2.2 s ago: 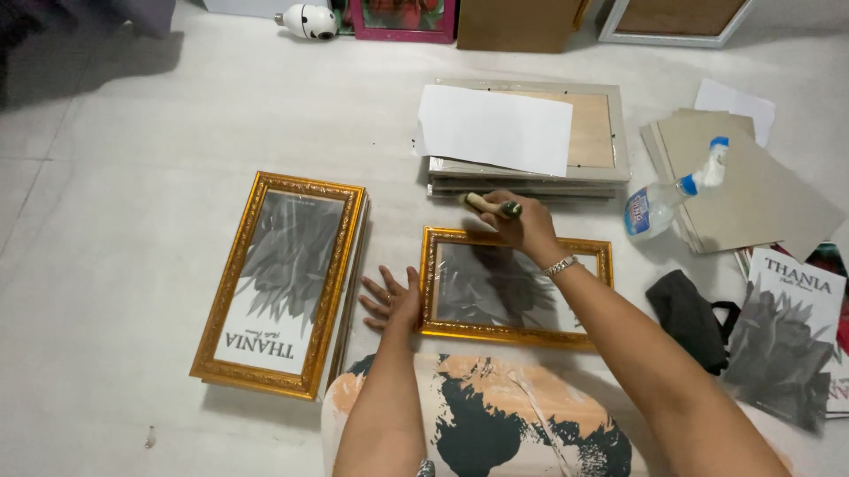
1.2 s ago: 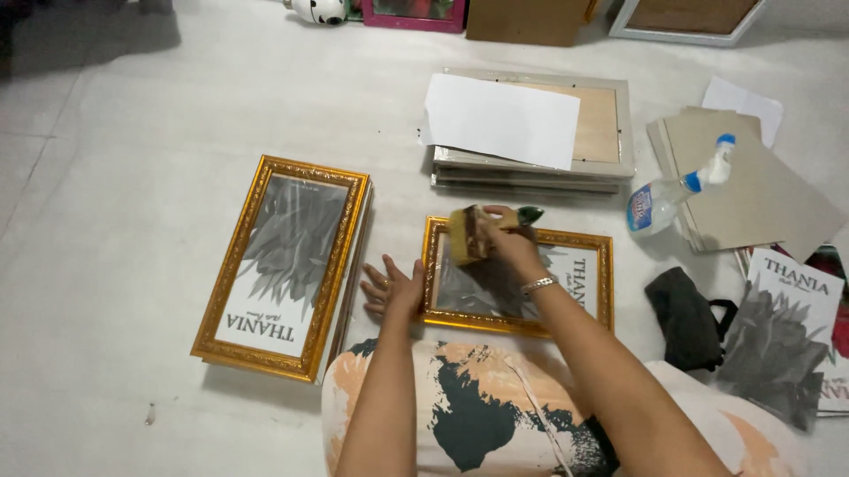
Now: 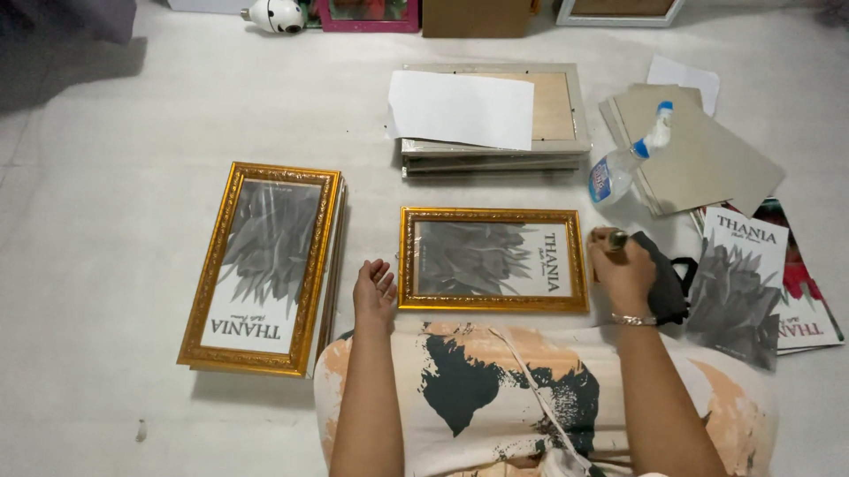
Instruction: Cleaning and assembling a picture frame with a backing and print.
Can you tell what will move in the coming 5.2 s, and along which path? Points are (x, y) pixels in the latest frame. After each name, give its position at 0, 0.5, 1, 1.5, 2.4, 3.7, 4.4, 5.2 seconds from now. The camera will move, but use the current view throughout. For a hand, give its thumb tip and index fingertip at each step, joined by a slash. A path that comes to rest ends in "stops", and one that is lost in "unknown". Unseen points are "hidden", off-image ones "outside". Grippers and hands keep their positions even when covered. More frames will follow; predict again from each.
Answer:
wide wooden paintbrush: (608, 242) (473, 282) (652, 228) (641, 233) hidden (647, 245) stops
clear spray bottle with blue nozzle: (620, 168) (620, 168) (620, 168) (620, 168) (642, 256) (614, 193) (634, 167) (634, 167)
black cloth with strap: (663, 278) (663, 278) (663, 278) (663, 278) (663, 278) (663, 278) (664, 293) (582, 267)
right hand: (584, 246)/(592, 243) (460, 278)/(462, 259) (641, 251)/(631, 236) (631, 249)/(619, 244) (620, 203)/(623, 203) (625, 156)/(655, 142) (649, 270)/(665, 245) (590, 267)/(585, 245)

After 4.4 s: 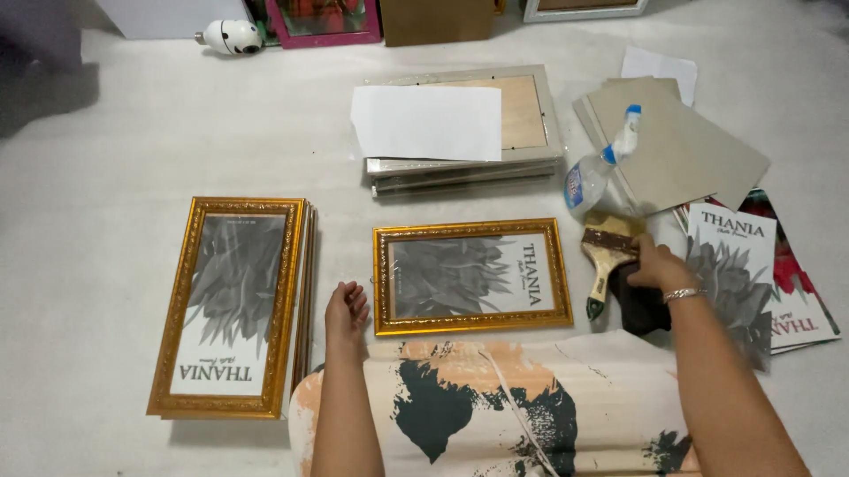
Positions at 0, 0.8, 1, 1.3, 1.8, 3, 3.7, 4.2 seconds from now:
black cloth with strap: (641, 297) (549, 287) (505, 290) (457, 296) (472, 268) (536, 249) (420, 282) (494, 269)
right hand: (624, 275)/(638, 247) (555, 284)/(549, 261) (505, 305)/(507, 274) (459, 312)/(458, 282) (484, 284)/(461, 257) (535, 259)/(535, 231) (426, 296)/(405, 271) (486, 278)/(491, 252)

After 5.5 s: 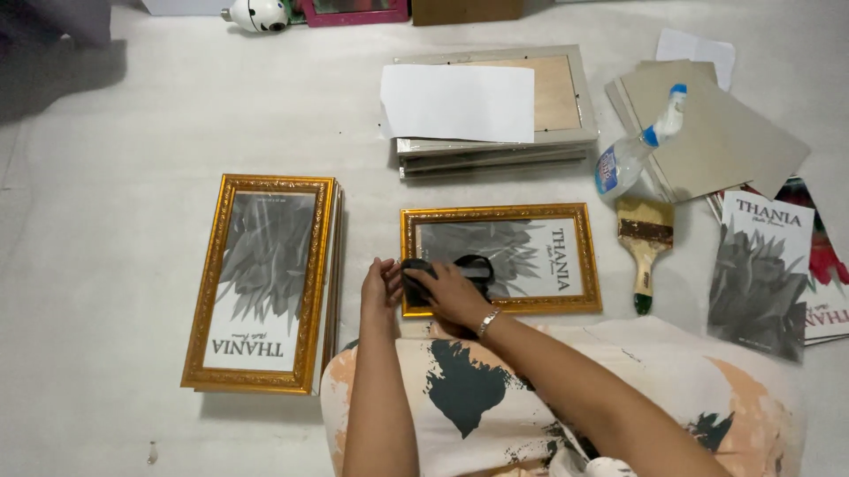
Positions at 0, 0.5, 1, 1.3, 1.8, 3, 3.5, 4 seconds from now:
black cloth with strap: (424, 276) (571, 246) (433, 252) (478, 228) (552, 215) (492, 237) (493, 269) (507, 277)
right hand: (432, 301)/(413, 274) (572, 259)/(558, 239) (434, 267)/(421, 236) (483, 239)/(466, 211) (544, 219)/(556, 196) (482, 246)/(489, 221) (503, 283)/(483, 271) (518, 294)/(501, 274)

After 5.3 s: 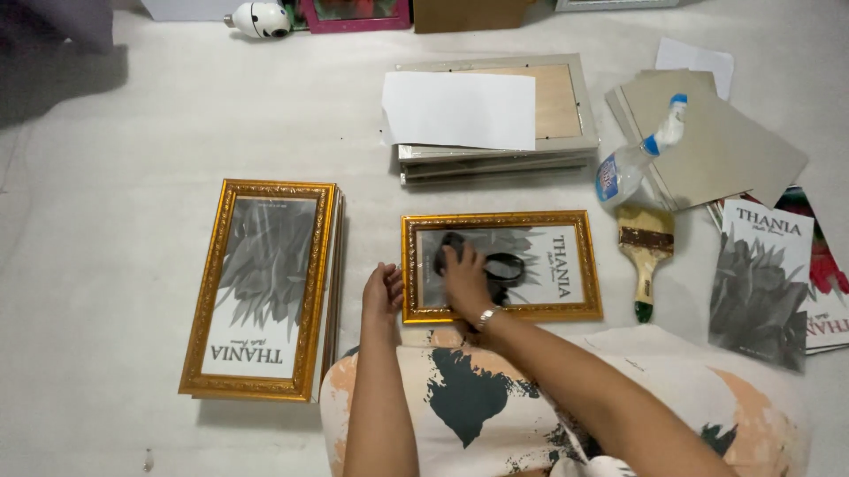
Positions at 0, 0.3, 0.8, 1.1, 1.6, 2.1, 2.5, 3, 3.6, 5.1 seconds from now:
black cloth with strap: (455, 254) (433, 249) (552, 232) (444, 235) (539, 262) (485, 239) (449, 283) (546, 272) (460, 294) (437, 270)
right hand: (446, 270)/(448, 246) (439, 268)/(420, 237) (540, 243)/(550, 216) (434, 253)/(438, 222) (547, 277)/(534, 261) (473, 253)/(479, 224) (462, 292)/(441, 279) (546, 285)/(535, 262) (468, 320)/(451, 300) (440, 286)/(423, 268)

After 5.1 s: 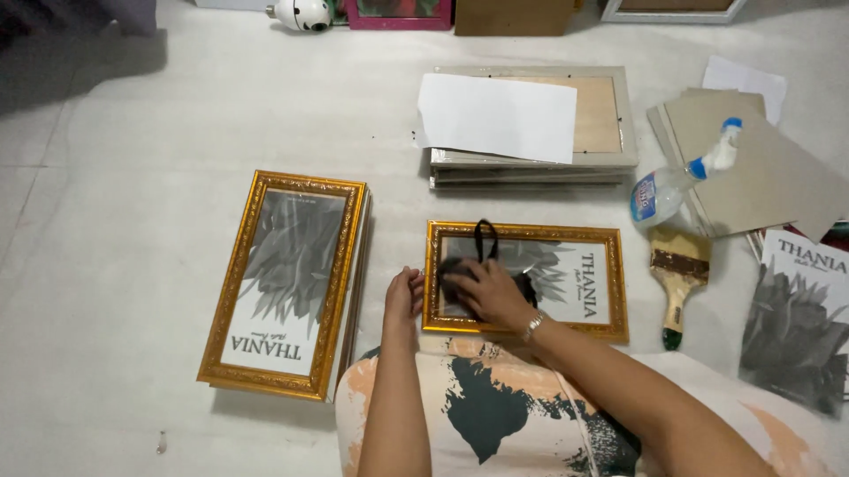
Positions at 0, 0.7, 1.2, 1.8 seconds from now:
black cloth with strap: (463, 278) (506, 290) (559, 236) (580, 246)
right hand: (465, 295)/(450, 276) (514, 306)/(494, 286) (558, 256)/(545, 228) (576, 260)/(572, 240)

